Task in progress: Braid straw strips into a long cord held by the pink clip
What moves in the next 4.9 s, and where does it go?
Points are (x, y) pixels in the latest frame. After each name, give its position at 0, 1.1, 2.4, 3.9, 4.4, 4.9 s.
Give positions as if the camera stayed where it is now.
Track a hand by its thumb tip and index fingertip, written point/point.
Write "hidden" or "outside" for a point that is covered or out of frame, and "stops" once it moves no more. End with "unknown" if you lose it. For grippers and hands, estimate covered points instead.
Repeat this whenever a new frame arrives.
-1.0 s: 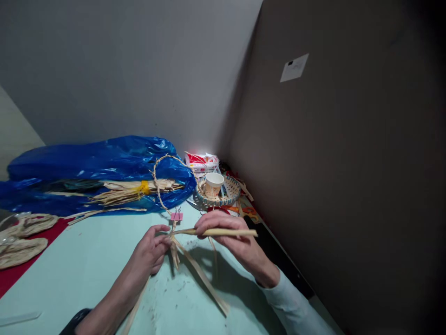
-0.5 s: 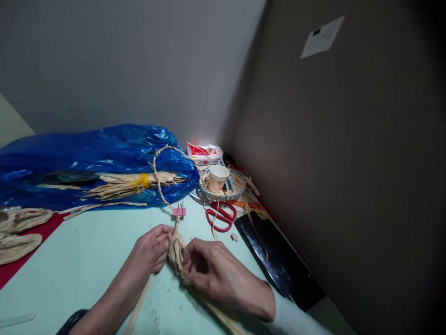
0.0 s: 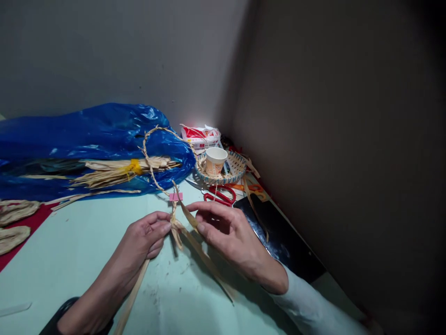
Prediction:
left hand: (178, 219)/(173, 221) (180, 224)/(175, 223) (179, 227)/(178, 225) (177, 233)/(175, 228) (173, 229)/(170, 244) (169, 232)/(175, 243)
right hand: (197, 225)/(184, 213) (193, 262)/(174, 248) (180, 234)/(179, 247) (176, 233)/(168, 241) (180, 231)/(180, 242) (181, 229)/(191, 240)

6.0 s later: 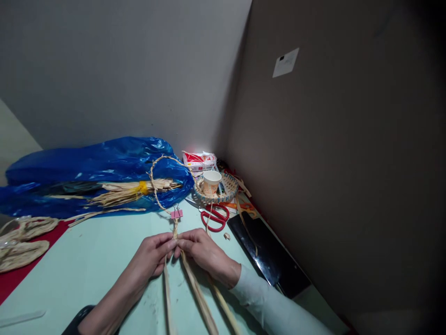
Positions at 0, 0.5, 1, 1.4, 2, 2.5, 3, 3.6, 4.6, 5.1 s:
left hand: (185, 238)/(181, 248) (179, 243)/(171, 260) (178, 243)/(166, 257) (179, 246)/(167, 259) (176, 249)/(169, 258) (176, 243)/(167, 258) (170, 249)/(174, 262) (181, 259)/(190, 261) (177, 247)/(174, 261) (177, 249)/(171, 260)
right hand: (179, 243)/(174, 260) (188, 246)/(185, 254) (182, 257)/(178, 260) (181, 266)/(176, 261) (182, 271)/(173, 258) (159, 257)/(164, 263) (174, 244)/(180, 262) (168, 247)/(181, 257) (192, 250)/(188, 251) unknown

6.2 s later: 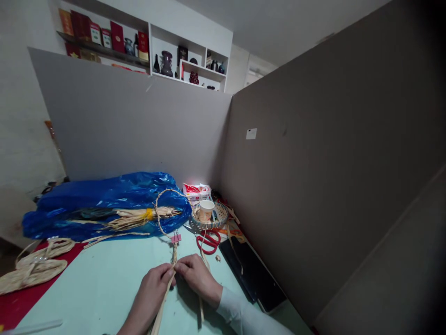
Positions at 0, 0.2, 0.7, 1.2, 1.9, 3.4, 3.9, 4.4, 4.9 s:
left hand: (177, 267)/(174, 282) (174, 268)/(171, 283) (174, 266)/(169, 283) (173, 267)/(164, 283) (180, 278)/(180, 293) (182, 265)/(173, 279) (180, 269)/(174, 281) (179, 268)/(175, 275) (182, 271)/(175, 270)

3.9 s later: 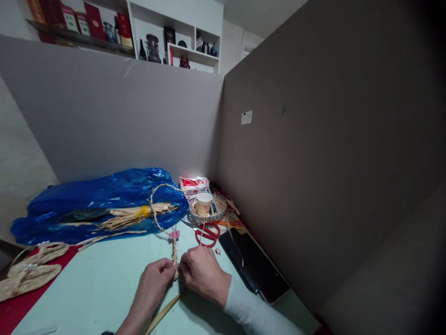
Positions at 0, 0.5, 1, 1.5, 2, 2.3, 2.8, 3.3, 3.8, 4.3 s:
left hand: (178, 266)/(172, 277) (175, 266)/(173, 272) (178, 268)/(172, 267) (178, 270)/(171, 273) (175, 270)/(171, 282) (175, 276)/(180, 284) (179, 278)/(180, 286) (182, 263)/(179, 271) (179, 268)/(175, 286) (177, 263)/(170, 285)
right hand: (186, 268)/(185, 272) (165, 294)/(165, 288) (168, 272)/(170, 279) (177, 273)/(176, 279) (177, 267)/(174, 283) (177, 269)/(176, 281) (174, 267)/(174, 277) (177, 267)/(176, 283) (183, 275)/(182, 278) (175, 283)/(175, 282)

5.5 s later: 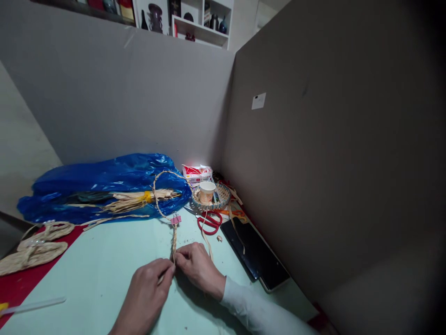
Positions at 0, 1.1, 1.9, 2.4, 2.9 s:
left hand: (176, 266)/(175, 284) (185, 257)/(173, 275) (180, 255)/(179, 261) (176, 261)/(174, 270) (178, 277)/(177, 293)
right hand: (178, 258)/(178, 273) (185, 261)/(184, 271) (177, 251)/(175, 260) (174, 261)/(176, 272) (179, 262)/(183, 274)

